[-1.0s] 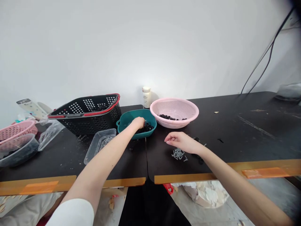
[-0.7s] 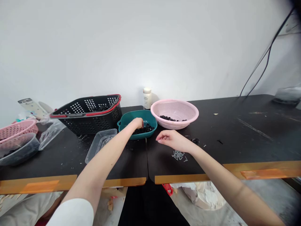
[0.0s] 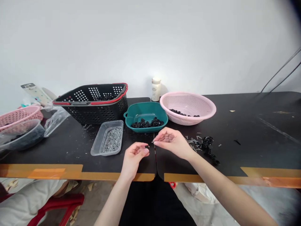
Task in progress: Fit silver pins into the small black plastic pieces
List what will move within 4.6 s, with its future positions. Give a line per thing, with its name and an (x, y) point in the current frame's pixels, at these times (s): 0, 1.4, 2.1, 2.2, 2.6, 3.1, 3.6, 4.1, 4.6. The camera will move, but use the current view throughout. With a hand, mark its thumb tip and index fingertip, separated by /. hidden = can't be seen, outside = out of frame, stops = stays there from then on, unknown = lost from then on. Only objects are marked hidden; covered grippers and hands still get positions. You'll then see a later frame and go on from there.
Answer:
silver pin: (153, 143) (151, 152) (152, 151) (150, 152) hidden hidden hidden hidden hidden
black plastic ring: hidden hidden (175, 143) (162, 147) (150, 151) (151, 151) (150, 152) stops
left hand: (149, 150)/(147, 146) (148, 148)/(148, 150) (151, 153)/(149, 149) (150, 154)/(148, 150) (149, 154)/(146, 151) (150, 154)/(148, 151) (150, 154)/(147, 152) (147, 153)/(144, 151) (147, 154)/(144, 152)
right hand: (155, 144)/(157, 140) (213, 138)/(209, 135) (176, 148)/(176, 140) (164, 152)/(162, 142) (153, 155)/(152, 147) (153, 155)/(151, 147) (151, 157)/(150, 149) (149, 157)/(148, 146) (149, 158)/(149, 147)

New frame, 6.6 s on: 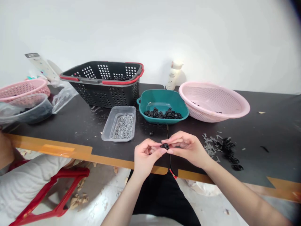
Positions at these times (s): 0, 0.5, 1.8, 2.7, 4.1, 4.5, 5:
small black plastic piece: (165, 146) (164, 146) (164, 151) (165, 154) (167, 160) (165, 159) (162, 158)
black plastic ring: (166, 146) (165, 146) (165, 151) (166, 154) (168, 160) (165, 159) (163, 158)
left hand: (165, 149)/(160, 147) (166, 150)/(160, 148) (168, 150)/(164, 149) (163, 154)/(167, 148) (170, 163)/(170, 153) (167, 161)/(167, 152) (165, 161)/(167, 152)
right hand: (168, 154)/(169, 143) (167, 152)/(166, 143) (168, 154)/(164, 150) (167, 155)/(169, 164) (167, 163)/(170, 166) (166, 163)/(170, 167) (163, 161)/(167, 166)

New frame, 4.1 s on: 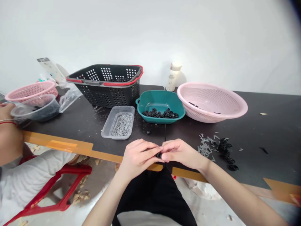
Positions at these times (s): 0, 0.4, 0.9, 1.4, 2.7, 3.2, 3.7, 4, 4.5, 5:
small black plastic piece: (159, 155) (158, 155) (156, 154) (154, 151) (149, 137) stops
black plastic ring: (160, 155) (158, 155) (156, 154) (154, 151) (149, 137) stops
small black plastic piece: hidden hidden hidden hidden hidden hidden (173, 144) (169, 144) (165, 145) (164, 145)
silver pin: hidden hidden hidden hidden hidden hidden hidden (181, 131) (167, 142) hidden
left hand: (162, 158)/(163, 149) (160, 157)/(161, 148) (159, 157)/(160, 148) (158, 154)/(159, 145) (158, 107)/(158, 104) (169, 95)/(166, 97) (174, 148)/(173, 141) (170, 146)/(168, 142) (167, 147)/(164, 143) (167, 146)/(163, 144)
right hand: (160, 159)/(162, 162) (158, 159)/(162, 163) (157, 157)/(160, 162) (153, 151)/(157, 157) (158, 147)/(156, 148) (205, 139)/(200, 139) (212, 131)/(214, 131) (186, 132)/(180, 130) (170, 142)/(168, 145) (168, 145)/(165, 145)

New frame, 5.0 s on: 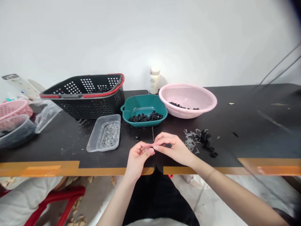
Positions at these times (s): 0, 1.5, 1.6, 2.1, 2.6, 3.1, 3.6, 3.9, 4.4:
small black plastic piece: (152, 148) (164, 144) (164, 144) (162, 146) (160, 151) (160, 169) (157, 169) (158, 169) (158, 174)
black plastic ring: hidden (166, 144) (165, 144) (163, 146) (161, 151) (161, 169) (157, 169) (159, 168) (159, 174)
left hand: (154, 148)/(151, 147) (164, 151)/(164, 146) (164, 151)/(164, 146) (162, 152)/(161, 147) (165, 157)/(161, 147) (167, 173)/(164, 159) (160, 169)/(160, 160) (163, 170)/(162, 160) (159, 171)/(161, 164)
right hand: (155, 147)/(152, 148) (167, 142)/(163, 141) (166, 143)/(162, 142) (164, 145)/(162, 144) (163, 148)/(164, 158) (161, 170)/(159, 174) (158, 170)/(162, 170) (161, 169)/(161, 170) (161, 178)/(158, 174)

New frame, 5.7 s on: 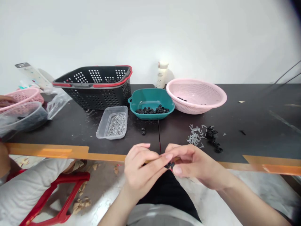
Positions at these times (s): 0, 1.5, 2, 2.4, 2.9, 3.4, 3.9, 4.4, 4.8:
small black plastic piece: (169, 165) (169, 166) (170, 164) (174, 172) (170, 177) (159, 161) (146, 142) (145, 136) (145, 136)
black plastic ring: (170, 165) (170, 166) (171, 164) (175, 172) (171, 177) (159, 161) (146, 142) (145, 136) (145, 136)
left hand: (166, 162)/(172, 157) (172, 170)/(173, 160) (169, 167)/(172, 158) (176, 175)/(177, 166) (177, 183)/(175, 169) (164, 163)/(164, 158) (145, 143)/(149, 141) (146, 112)/(147, 109) (152, 106)/(151, 103)
right hand: (172, 173)/(166, 164) (174, 173)/(170, 173) (171, 170)/(173, 171) (182, 184)/(174, 171) (176, 184)/(178, 176) (159, 163)/(159, 164) (151, 144)/(149, 141) (154, 142)/(151, 142) (154, 142)/(152, 143)

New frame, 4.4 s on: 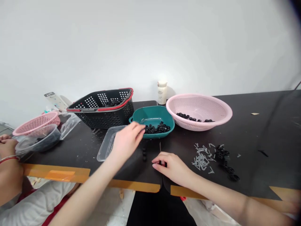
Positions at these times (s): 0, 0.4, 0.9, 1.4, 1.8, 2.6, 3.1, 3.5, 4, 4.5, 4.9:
small black plastic piece: hidden hidden hidden (173, 171) (158, 169) (158, 170) (157, 166) stops
left hand: (144, 133)/(146, 129) (154, 124)/(153, 121) (157, 120)/(156, 118) (178, 176)/(176, 171) (162, 170)/(159, 167) (162, 173)/(155, 169) (159, 167)/(156, 165) stops
right hand: (155, 165)/(152, 166) (155, 166)/(152, 166) (205, 140)/(201, 140) (222, 143)/(225, 144) (166, 164)/(166, 160) (160, 170)/(160, 172) (220, 142)/(220, 139) (217, 147)/(219, 148) (223, 152)/(218, 148) (221, 149)/(217, 145) (225, 149)/(219, 145)

